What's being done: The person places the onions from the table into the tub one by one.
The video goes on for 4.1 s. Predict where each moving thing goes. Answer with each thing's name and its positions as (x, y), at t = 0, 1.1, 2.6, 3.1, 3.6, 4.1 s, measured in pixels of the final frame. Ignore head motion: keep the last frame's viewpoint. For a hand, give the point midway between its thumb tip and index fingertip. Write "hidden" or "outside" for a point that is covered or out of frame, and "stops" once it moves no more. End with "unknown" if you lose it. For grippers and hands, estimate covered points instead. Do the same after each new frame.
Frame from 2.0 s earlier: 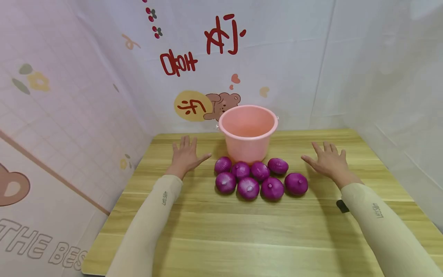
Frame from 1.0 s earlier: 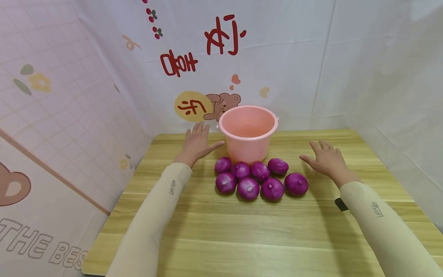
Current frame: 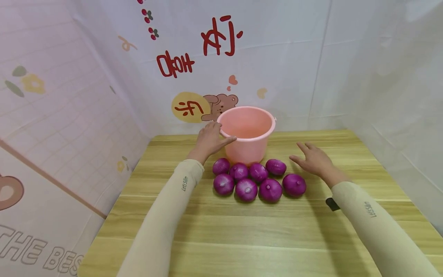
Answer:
purple onion: (276, 168) (276, 168) (274, 167) (274, 166) (277, 160) (278, 152)
right hand: (296, 150) (281, 161) (278, 163) (276, 164) (280, 157) (281, 150)

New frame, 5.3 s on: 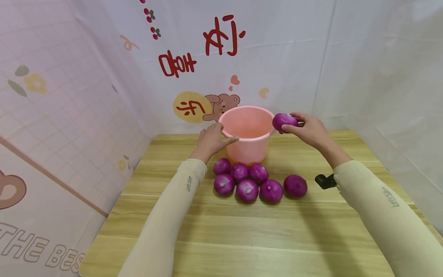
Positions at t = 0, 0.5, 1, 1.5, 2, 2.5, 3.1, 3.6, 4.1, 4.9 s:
purple onion: (284, 122) (272, 115) (260, 116) (255, 117) (251, 119) (249, 120) (247, 133) hidden hidden hidden
right hand: (288, 120) (275, 113) (263, 114) (257, 115) (253, 117) (250, 118) (249, 121) (251, 121) (252, 123) (270, 139)

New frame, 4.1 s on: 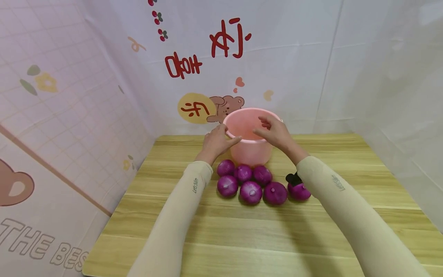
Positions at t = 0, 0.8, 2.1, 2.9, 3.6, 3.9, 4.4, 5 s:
purple onion: (299, 190) (299, 190) (299, 190) (299, 188) (297, 180) (295, 170) (295, 145) (284, 128)
right hand: (257, 124) (275, 140) (302, 185) (300, 188) (299, 179) (297, 169) (298, 143) (287, 125)

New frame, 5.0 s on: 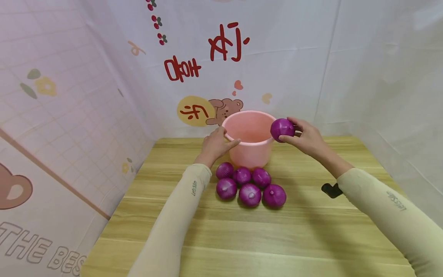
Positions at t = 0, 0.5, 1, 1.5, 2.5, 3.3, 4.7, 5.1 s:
purple onion: (282, 130) (272, 121) (261, 120) (256, 122) (250, 141) stops
right hand: (285, 127) (274, 119) (262, 117) (258, 119) (259, 120) (264, 129) (275, 182) (273, 190)

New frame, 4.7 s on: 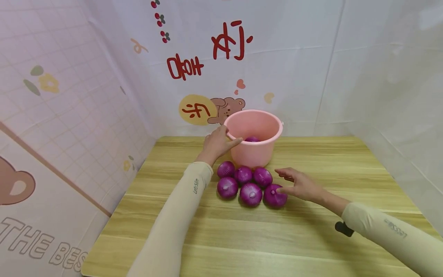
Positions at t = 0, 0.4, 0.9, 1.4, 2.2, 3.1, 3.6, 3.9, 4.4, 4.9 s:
purple onion: (276, 195) (276, 195) (275, 196) (276, 195) (275, 183) (270, 155) (267, 133) (267, 123) (268, 118) (264, 120)
right hand: (277, 182) (275, 190) (275, 194) (276, 194) (276, 182) (271, 152) (270, 129) (270, 120) (271, 114) (267, 116)

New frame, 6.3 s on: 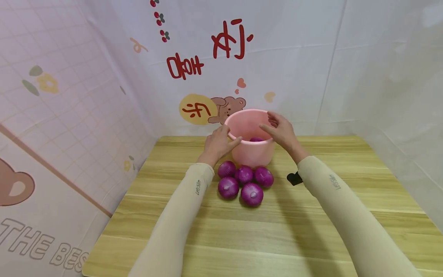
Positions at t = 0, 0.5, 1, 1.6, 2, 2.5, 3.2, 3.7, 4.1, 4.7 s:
purple onion: (264, 176) (264, 176) (264, 176) (264, 176) (264, 176) (262, 176) (263, 176) (265, 174) (263, 171) (262, 163)
right hand: (265, 118) (274, 119) (287, 128) (277, 153) (271, 166) (267, 173) (264, 175) (266, 173) (264, 169) (262, 162)

